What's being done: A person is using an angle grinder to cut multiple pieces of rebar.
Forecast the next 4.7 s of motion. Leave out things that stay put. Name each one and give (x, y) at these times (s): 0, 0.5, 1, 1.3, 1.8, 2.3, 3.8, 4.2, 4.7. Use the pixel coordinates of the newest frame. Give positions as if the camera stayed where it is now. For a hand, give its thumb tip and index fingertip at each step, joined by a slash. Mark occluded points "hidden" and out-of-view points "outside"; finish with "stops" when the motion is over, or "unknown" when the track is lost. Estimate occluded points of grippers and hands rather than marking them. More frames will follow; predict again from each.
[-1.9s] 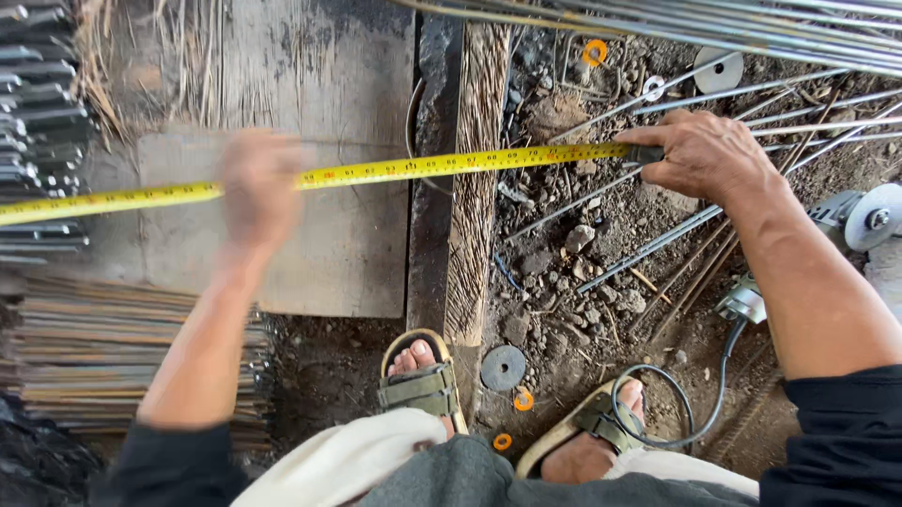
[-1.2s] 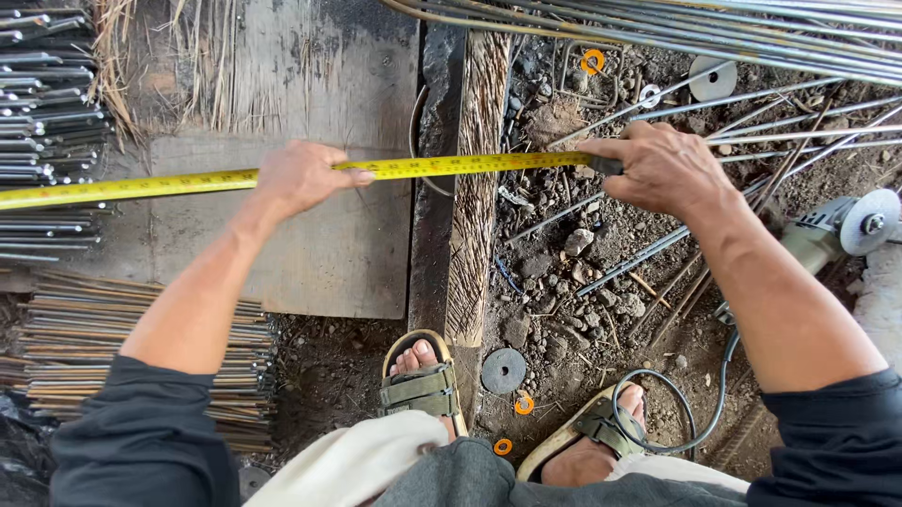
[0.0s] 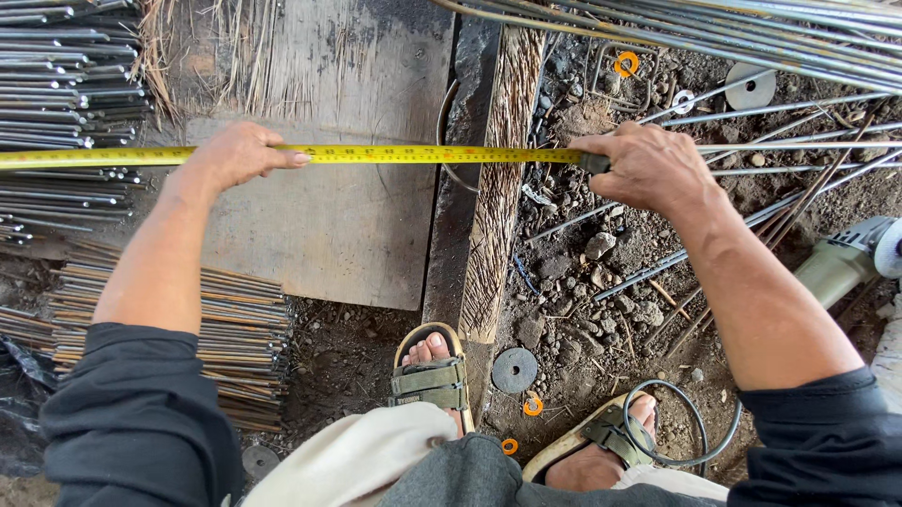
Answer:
yellow tape measure with grey case: (593, 161) (552, 161) (554, 164) (555, 159) (524, 258) (723, 377) (677, 356) stops
green angle grinder: (837, 270) (837, 270) (837, 270) (837, 270) (837, 270) (837, 270) (854, 280) (896, 277) (603, 223)
left hand: (309, 162)/(287, 168) (272, 161)/(243, 157) (270, 165)/(247, 150) (274, 164)/(255, 173) (186, 233)/(189, 247) (326, 314)/(323, 317) (427, 165)/(410, 140) (523, 376)/(512, 358) (551, 345)/(558, 343)
right hand: (594, 174)/(567, 144) (553, 172)/(526, 142) (553, 177)/(530, 146) (554, 176)/(531, 142) (535, 286)/(492, 235) (735, 405)/(690, 360) (778, 287)/(843, 318) (859, 298)/(861, 273) (548, 277)/(599, 238)

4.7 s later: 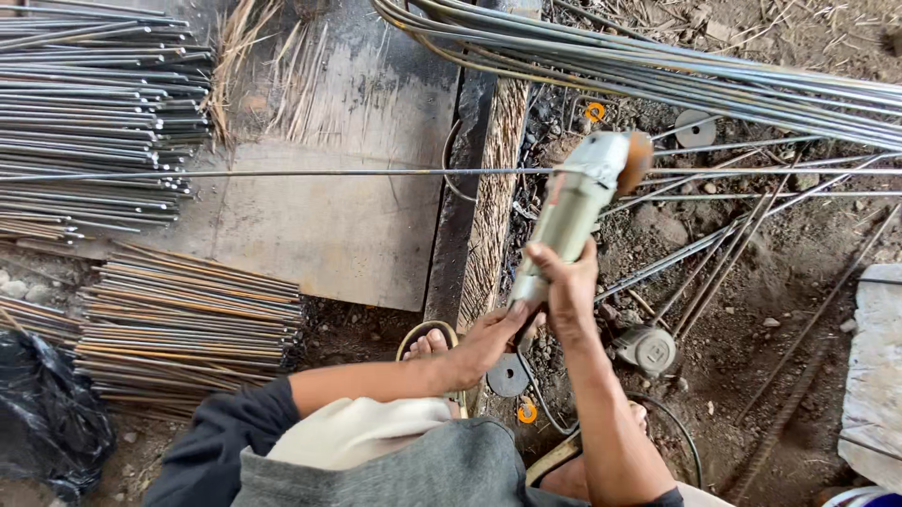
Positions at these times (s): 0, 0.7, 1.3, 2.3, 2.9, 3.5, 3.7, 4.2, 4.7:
green angle grinder: (571, 214) (499, 198) stops
long thin steel rebar rod: (324, 173) (324, 173) (349, 164) (324, 172) (332, 174) stops
left hand: (533, 314)/(541, 322) (433, 219)/(423, 213) (427, 178)/(411, 184) stops
right hand: (526, 246)/(568, 225) (475, 247)/(520, 215) (473, 244)/(515, 213) (471, 249)/(513, 220) (472, 239)/(514, 209) (471, 242)/(514, 214) (473, 239)/(515, 211) (473, 251)/(516, 221) (474, 243)/(514, 213)

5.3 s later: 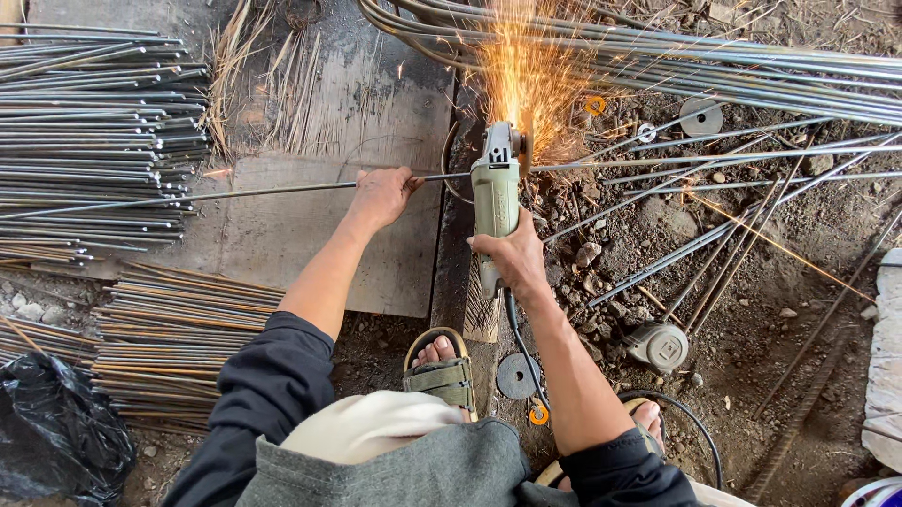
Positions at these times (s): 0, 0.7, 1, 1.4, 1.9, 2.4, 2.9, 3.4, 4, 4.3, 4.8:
green angle grinder: (496, 197) (496, 200) (497, 199) (497, 200) (497, 199) (545, 198) (600, 197) (840, 221) (825, 250) (792, 264) (792, 264)
long thin steel rebar rod: (317, 187) (314, 189) (317, 189) (317, 191) (318, 189) (422, 174) (422, 174) (422, 174) (422, 174) (422, 174) (233, 196)
long thin steel rebar rod: hidden hidden hidden hidden hidden (774, 159) (774, 159) (774, 159) (774, 159) (774, 159) (679, 131)
left hand: (424, 178)/(408, 189) (423, 179)/(408, 190) (422, 180)/(407, 191) (422, 182)/(407, 192) (421, 181)/(409, 191) (473, 278)/(474, 253) (551, 307)/(544, 282) (487, 279)/(487, 282) (468, 243)/(474, 252) (445, 230)/(452, 241) (272, 191)/(281, 192)
right hand: (471, 242)/(512, 210) (467, 244)/(509, 213) (469, 243)/(510, 212) (472, 244)/(511, 210) (471, 244)/(511, 209) (496, 242)/(540, 213) (555, 222)/(603, 202) (781, 268)/(847, 258) (762, 271)/(844, 273) (720, 222)/(759, 202) (662, 144)/(664, 140)

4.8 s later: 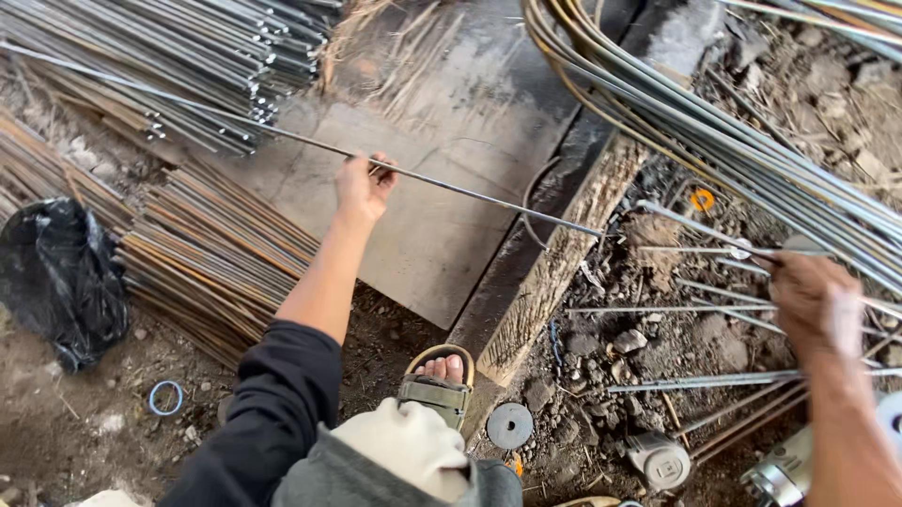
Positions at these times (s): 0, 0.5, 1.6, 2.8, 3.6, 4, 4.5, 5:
long thin steel rebar rod: (331, 148) (313, 168) (326, 177) (317, 196) (354, 191) (363, 179) (387, 158) (392, 168)
long thin steel rebar rod: (768, 255) (632, 202) (606, 210) (543, 232) (545, 231) (530, 222) (577, 234) (534, 229)
left hand: (360, 151)/(367, 154) (612, 293)/(617, 296) (348, 169)/(350, 201) (348, 179)/(377, 183) (365, 160)/(380, 169) (358, 146)/(373, 155) (227, 86)/(228, 80) (247, 98)/(241, 119)
right hand: (760, 271)/(764, 268) (514, 165)/(510, 156) (559, 231)/(566, 231) (417, 205)/(412, 200) (422, 202)/(423, 195) (506, 245)/(516, 229) (586, 245)/(611, 248) (568, 243)/(584, 251)

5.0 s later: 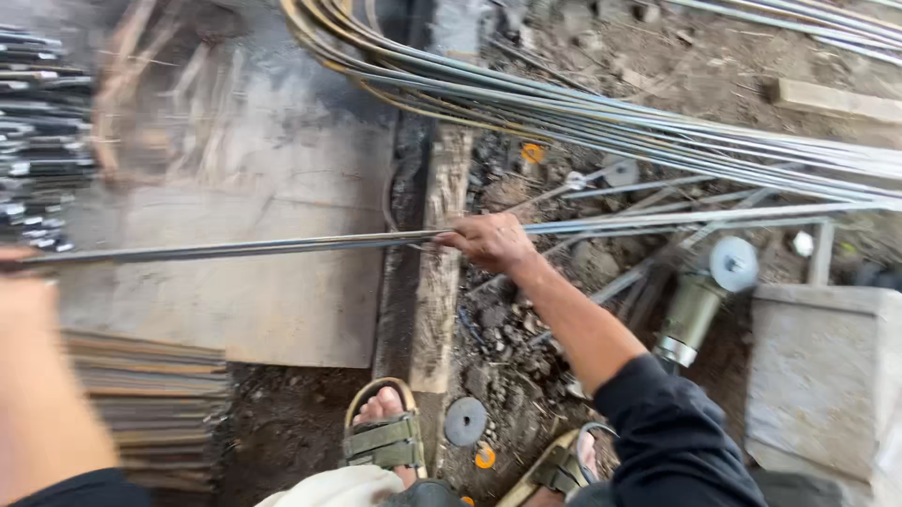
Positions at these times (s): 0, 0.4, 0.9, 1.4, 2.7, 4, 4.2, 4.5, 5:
long thin steel rebar rod: (233, 249) (227, 246) (221, 253) (233, 250) (239, 251) (259, 213) (253, 219) stops
long thin steel rebar rod: (416, 235) (407, 236) (413, 240) (449, 239) (472, 237) (448, 208) (469, 216) (474, 220) (475, 220)
left hand: (15, 227)/(18, 253) (155, 233)/(169, 234) (159, 244)/(163, 246) (161, 239)/(166, 249) (162, 238)/(172, 244) (118, 212)/(145, 211) (104, 213)/(130, 213) (109, 216)/(139, 216) (120, 219)/(147, 218)
right hand: (447, 241)/(464, 241) (437, 238)/(463, 244) (445, 250)/(467, 231) (526, 240)/(534, 229) (529, 253)/(543, 225) (456, 240)/(466, 210) (520, 228)/(536, 200) (528, 227)/(545, 217) (524, 227)/(552, 225)

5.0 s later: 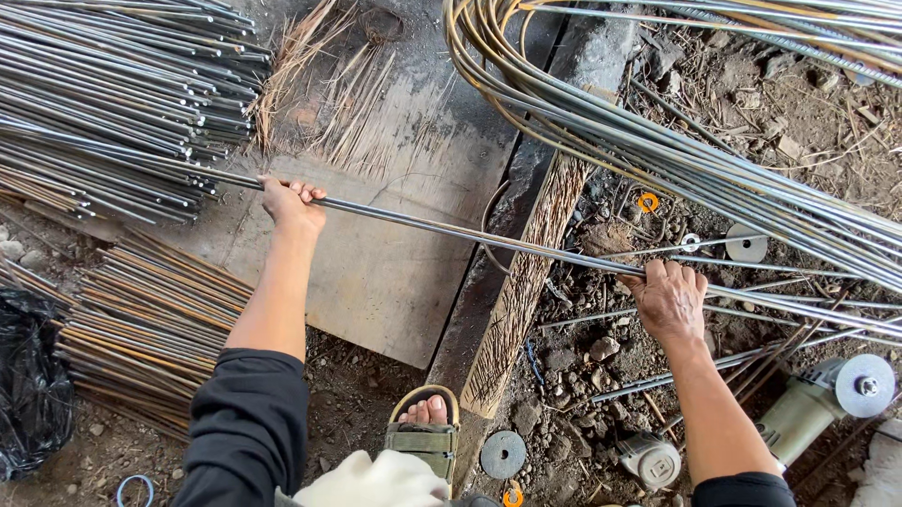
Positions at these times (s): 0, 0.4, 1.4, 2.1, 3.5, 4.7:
left hand: (264, 181)/(284, 185) (264, 186)/(284, 188) (264, 183)/(284, 188) (260, 185)/(281, 189) (260, 184)/(280, 187) (247, 158)/(275, 166)
right hand: (621, 277)/(652, 282) (619, 277)/(651, 281) (621, 278)/(649, 281) (617, 278)/(647, 280) (616, 278)/(647, 280) (603, 263)/(624, 253)

